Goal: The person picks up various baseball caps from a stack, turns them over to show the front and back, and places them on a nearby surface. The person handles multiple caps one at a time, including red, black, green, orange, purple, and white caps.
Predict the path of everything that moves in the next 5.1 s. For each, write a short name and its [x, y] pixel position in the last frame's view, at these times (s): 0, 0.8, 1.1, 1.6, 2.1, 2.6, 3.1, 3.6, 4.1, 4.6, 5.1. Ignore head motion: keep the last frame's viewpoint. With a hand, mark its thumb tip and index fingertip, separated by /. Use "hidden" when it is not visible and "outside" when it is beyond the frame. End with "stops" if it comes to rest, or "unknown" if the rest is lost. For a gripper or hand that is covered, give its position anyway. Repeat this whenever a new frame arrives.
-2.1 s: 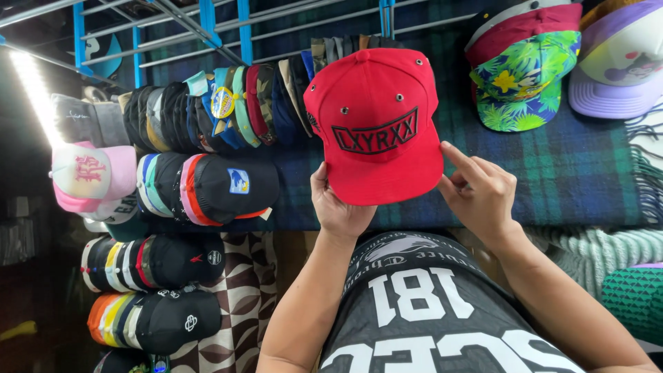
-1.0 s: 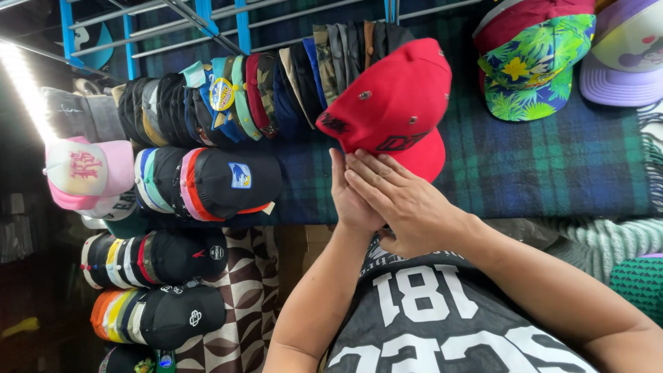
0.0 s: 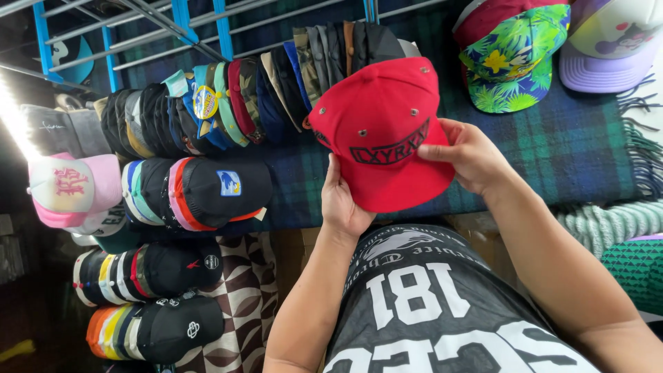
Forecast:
red LXYRXX cap: [383, 131] [407, 159] [414, 144] [403, 152] [400, 154] [388, 137] [397, 161] [403, 171] [404, 161] [406, 134] [463, 120]
left hand: [333, 151]/[354, 137] [406, 179]/[390, 148] [332, 156]/[328, 145] [318, 156]/[314, 154] [311, 160]/[306, 170] [337, 179]/[363, 165] [344, 168]/[366, 156] [357, 171]/[369, 153] [353, 156]/[374, 147] [387, 169]/[368, 143] [359, 159]/[356, 157]
right hand: [409, 154]/[410, 127] [427, 165]/[426, 158] [466, 146]/[465, 139] [462, 153]/[463, 149] [457, 162]/[456, 155] [416, 188]/[399, 183] [462, 105]/[437, 137] [460, 101]/[455, 128] [477, 93]/[459, 116] [428, 165]/[432, 151] [469, 170]/[480, 157]

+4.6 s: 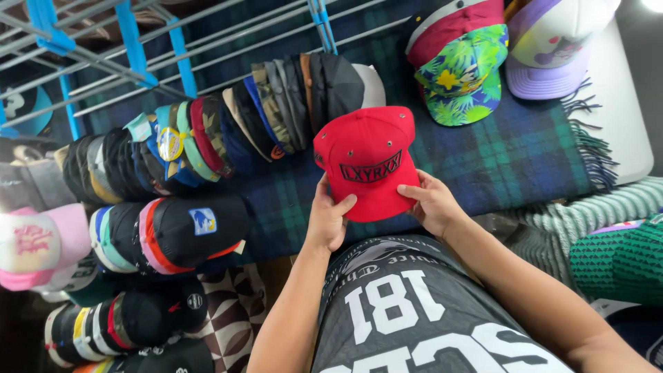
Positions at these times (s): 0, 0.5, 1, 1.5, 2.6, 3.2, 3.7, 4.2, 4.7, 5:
red LXYRXX cap: [368, 161] [417, 145] [449, 122] [461, 103] [472, 95] stops
black trucker cap with blue patch: [201, 226] [201, 226] [201, 226] [201, 226] [192, 227] [192, 214] [281, 211] [292, 186] [281, 213] [251, 252]
left hand: [356, 193]/[336, 169] [330, 183]/[329, 181] [338, 230]/[328, 201] [340, 234]/[329, 204] [226, 244]/[235, 236] [240, 248]/[243, 241] [299, 222]/[292, 203] [273, 204]/[289, 187] [282, 234]/[271, 222] [237, 278]/[254, 284]
right hand: [394, 187]/[397, 172] [435, 185]/[444, 171] [472, 159]/[481, 154] [464, 135]/[504, 126] [426, 179]/[439, 168] [270, 223]/[248, 220] [322, 204]/[323, 195] [346, 225]/[312, 224] [335, 197]/[329, 189] [295, 216]/[298, 219]

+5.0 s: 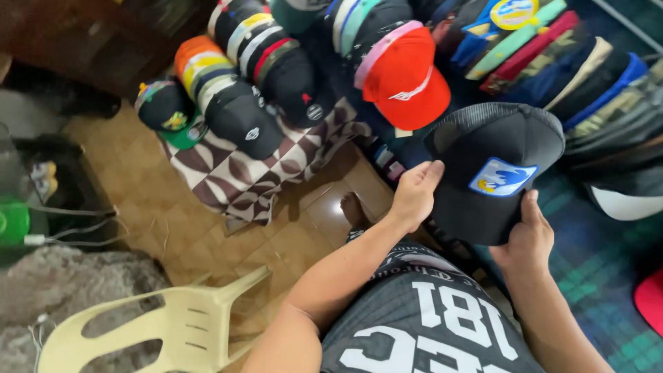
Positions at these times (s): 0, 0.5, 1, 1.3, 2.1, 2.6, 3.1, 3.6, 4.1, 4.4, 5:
black trucker cap with blue patch: [492, 168] [338, 130] [170, 146] [230, 149] [240, 115] [244, 116] stops
orange cap with white lettering: [408, 80] [408, 80] [408, 80] [408, 80] [408, 80] [408, 80] [404, 74] [375, 48] [484, 61] [572, 127] [659, 211]
left hand: [440, 162]/[443, 181] [326, 164]/[318, 152] [178, 165]/[167, 166] [224, 176]/[214, 170] [264, 129]/[237, 141] [265, 134]/[233, 141] [285, 167]/[273, 155] [360, 94]/[372, 98] [414, 82]/[455, 96] [498, 160]/[516, 148] [545, 138]/[554, 132]
right hand: [532, 190]/[515, 192] [383, 139]/[379, 141] [325, 144]/[327, 140] [328, 139]/[331, 137] [335, 138]/[342, 138] [353, 143]/[362, 142] [433, 110]/[438, 122] [387, 109]/[408, 107] [473, 142]/[484, 135] [540, 187]/[544, 180] [607, 261]/[609, 255]

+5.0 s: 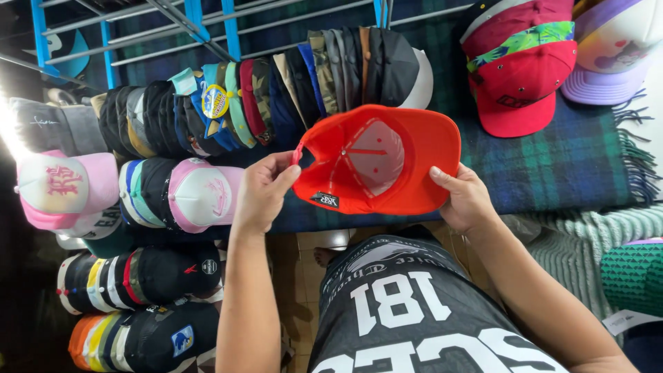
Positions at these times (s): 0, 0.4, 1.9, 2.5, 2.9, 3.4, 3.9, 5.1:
orange cap with white lettering: [377, 160] [410, 154] [347, 190] [303, 224] [236, 264] [202, 277] [166, 288] outside
left hand: [299, 168]/[301, 155] [347, 177]/[333, 161] [306, 202]/[327, 172] [241, 239]/[267, 199] [200, 263]/[220, 232] [167, 290]/[180, 271] [192, 312]/[182, 296] outside
right hand: [432, 167]/[430, 160] [447, 170]/[447, 170] [394, 228]/[367, 233] [356, 199]/[340, 173] [260, 179]/[270, 213] [242, 183]/[253, 205] [206, 208]/[216, 206] [238, 270]/[244, 266]

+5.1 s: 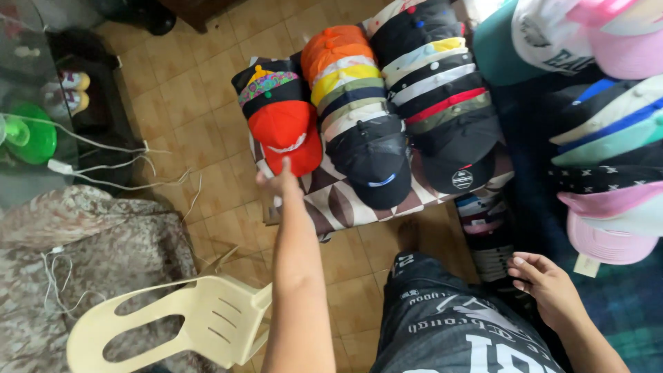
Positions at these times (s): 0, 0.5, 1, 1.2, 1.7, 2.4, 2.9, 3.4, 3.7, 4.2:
orange cap with white lettering: [287, 135] [284, 121] stops
pink and white trucker cap: [615, 221] [615, 221] [615, 221] [627, 212] outside outside outside outside outside outside
left hand: [285, 160]/[263, 171] [306, 135]/[298, 135] [300, 172]/[286, 163] [333, 207]/[321, 195] [577, 268]/[589, 265] outside outside outside outside outside
right hand: [516, 260]/[513, 257] [488, 258]/[486, 254] [609, 271]/[620, 274] [624, 257]/[623, 256] outside outside outside outside outside outside

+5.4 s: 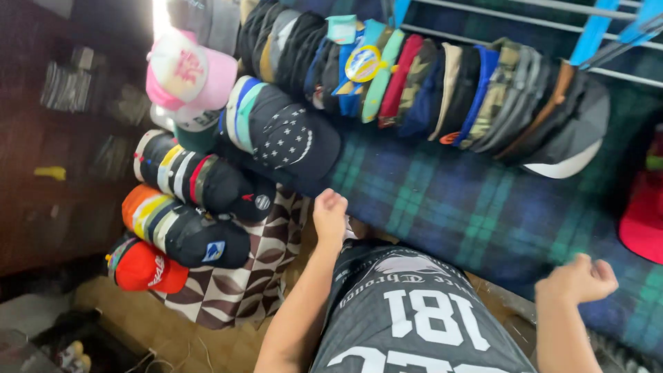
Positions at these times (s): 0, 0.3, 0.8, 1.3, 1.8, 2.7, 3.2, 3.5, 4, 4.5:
black cap with white crosses: [296, 141] [296, 141] [295, 148] [286, 152] [333, 184] [392, 187] [449, 205] [516, 237] [631, 257] outside
left hand: [343, 200]/[332, 192] [299, 181]/[289, 185] [298, 176]/[297, 180] [285, 183]/[281, 174] [342, 188]/[332, 171] [369, 213]/[377, 193] [398, 181]/[445, 190] [465, 202]/[515, 223] [556, 221]/[581, 232] [433, 236]/[432, 232]
right hand: [583, 258]/[599, 264] [417, 195]/[422, 188] [327, 159]/[333, 154] [313, 208]/[308, 182] [376, 191]/[375, 180] [423, 232]/[424, 221] [475, 266]/[512, 245] [519, 281]/[521, 271] [610, 304]/[620, 299] outside

